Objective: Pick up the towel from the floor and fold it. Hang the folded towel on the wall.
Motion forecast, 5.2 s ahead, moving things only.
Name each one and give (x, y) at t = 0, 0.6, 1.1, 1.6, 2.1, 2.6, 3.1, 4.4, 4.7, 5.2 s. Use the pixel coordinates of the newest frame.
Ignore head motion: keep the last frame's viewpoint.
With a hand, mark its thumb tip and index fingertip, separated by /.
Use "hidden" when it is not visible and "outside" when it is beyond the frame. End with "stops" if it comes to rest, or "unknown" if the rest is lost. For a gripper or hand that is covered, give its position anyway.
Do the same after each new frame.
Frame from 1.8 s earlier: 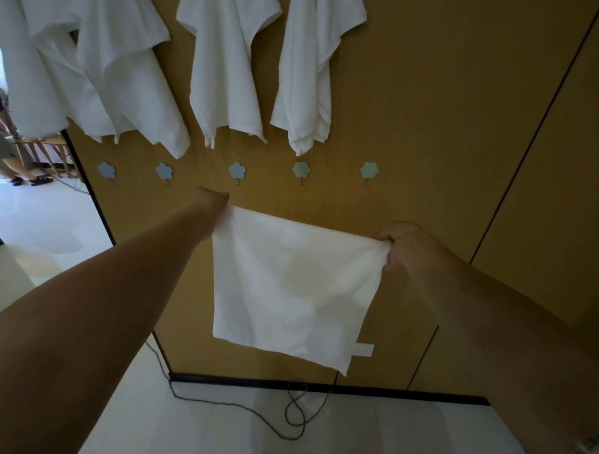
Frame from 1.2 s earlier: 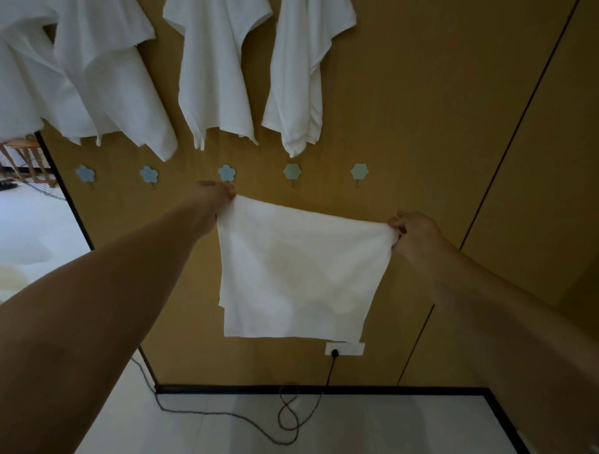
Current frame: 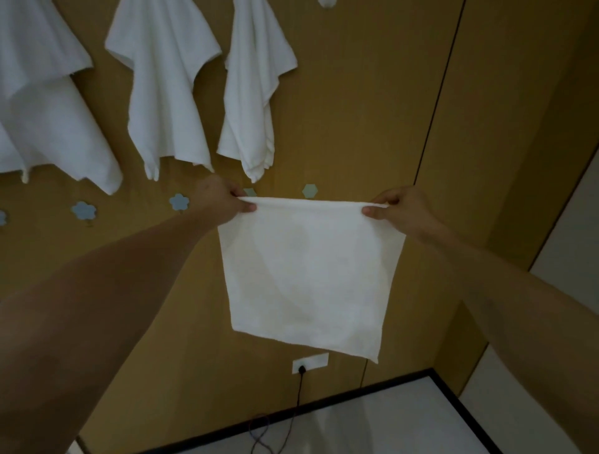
white towel: (309, 273) (311, 202) (324, 97) (322, 85) (325, 112) (322, 113) (320, 74) hidden hidden hidden
left hand: (256, 205)/(246, 199) (255, 99)/(267, 94) outside outside (320, 29)/(319, 28) (313, 65)/(310, 68) (325, 85)/(327, 71) unknown
right hand: (361, 209)/(369, 206) (381, 114)/(383, 117) (373, 3)/outside outside (338, 27)/(326, 26) (338, 69)/(332, 73) (363, 105)/(370, 92) unknown

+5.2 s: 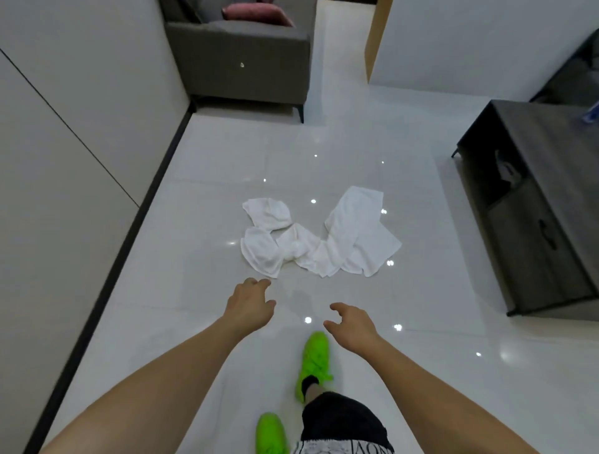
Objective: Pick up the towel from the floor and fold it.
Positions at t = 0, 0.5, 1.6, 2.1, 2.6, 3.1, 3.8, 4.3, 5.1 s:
white towel: (263, 251) (263, 251) (264, 248) (266, 244) (281, 226) (430, 161) outside outside outside
left hand: (273, 299)/(266, 280) (262, 232)/(256, 227) (253, 251)/(252, 251) (260, 246)/(261, 246) (281, 223)/(285, 216) (475, 132)/(475, 138) outside outside outside
right hand: (325, 321)/(331, 305) (302, 231)/(306, 232) (270, 263)/(271, 261) (270, 256)/(274, 257) (294, 217)/(291, 221) (499, 124)/(492, 127) outside outside outside

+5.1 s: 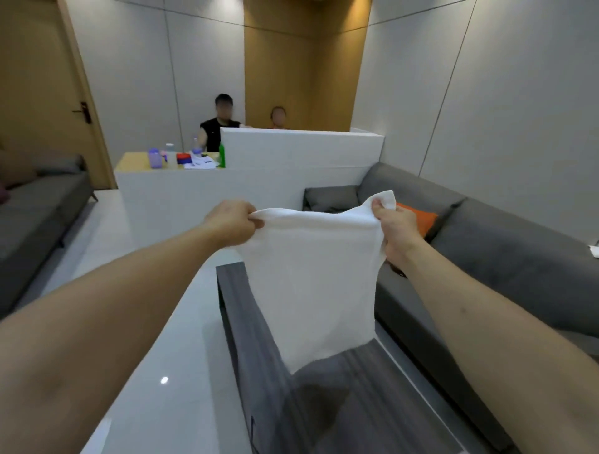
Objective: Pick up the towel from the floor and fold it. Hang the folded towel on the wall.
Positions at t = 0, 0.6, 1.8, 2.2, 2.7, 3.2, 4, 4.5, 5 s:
white towel: (314, 281) (270, 243) (306, 343) (326, 414) (318, 377) (310, 379) (309, 386) (305, 413) outside
left hand: (259, 219)/(253, 225) (227, 157)/(228, 162) (276, 389)/(282, 394) (289, 450)/outside (268, 341)/(265, 337) (291, 422)/(286, 421) (312, 439)/(310, 429) (263, 390)/(259, 384) unknown
right hand: (372, 200)/(369, 206) (312, 164)/(313, 167) (377, 355)/(369, 355) (393, 408)/(391, 412) (352, 322)/(351, 323) (349, 406)/(347, 406) (335, 436)/(326, 426) (278, 378)/(283, 375) unknown

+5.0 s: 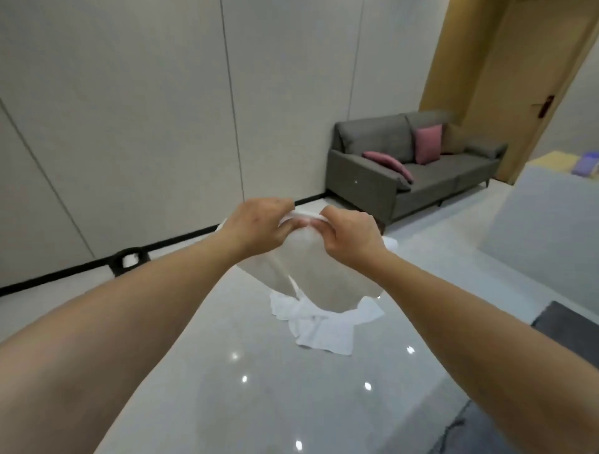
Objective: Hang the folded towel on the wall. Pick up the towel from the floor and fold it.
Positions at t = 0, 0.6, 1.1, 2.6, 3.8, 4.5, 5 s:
white towel: (314, 271) outside outside hidden hidden hidden hidden
left hand: (302, 218)/(283, 217) outside outside unknown
right hand: (317, 219)/(327, 224) outside outside unknown

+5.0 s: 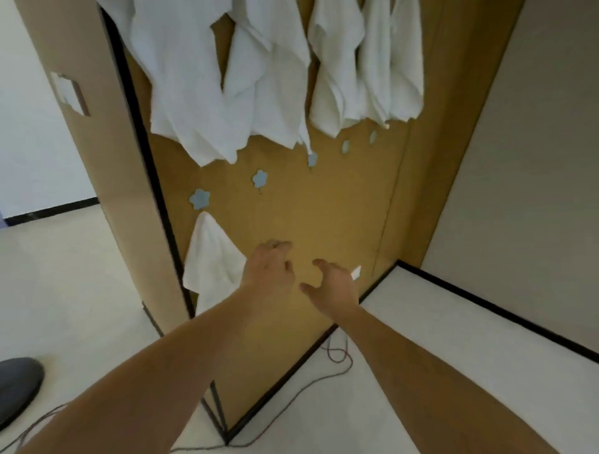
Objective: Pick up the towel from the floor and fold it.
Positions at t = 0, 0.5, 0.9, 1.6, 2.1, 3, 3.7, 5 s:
left hand: (287, 259)/(291, 241) outside unknown
right hand: (298, 283)/(313, 260) outside unknown

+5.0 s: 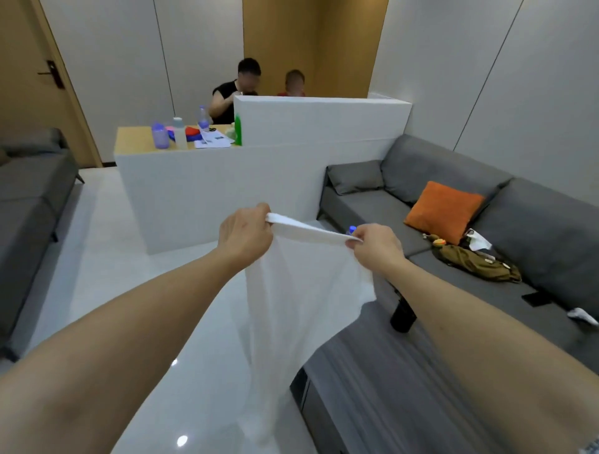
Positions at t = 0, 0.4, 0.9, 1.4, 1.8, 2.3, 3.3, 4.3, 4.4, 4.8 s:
white towel: (295, 295) (324, 218) (400, 271) (460, 311) (466, 317) (449, 237) outside (457, 447) (443, 444) (443, 444)
left hand: (258, 218)/(262, 220) (279, 150)/(283, 152) (356, 255)/(360, 256) (420, 235)/(415, 235) (409, 216)/(414, 215) (395, 142)/(389, 140) outside (386, 442)/(375, 437) outside outside
right hand: (349, 239)/(353, 244) (385, 165)/(384, 168) (444, 223)/(440, 227) (510, 212)/(502, 214) (494, 200)/(489, 205) (482, 149)/(471, 147) outside (445, 374)/(440, 371) (446, 392)/(439, 388) outside

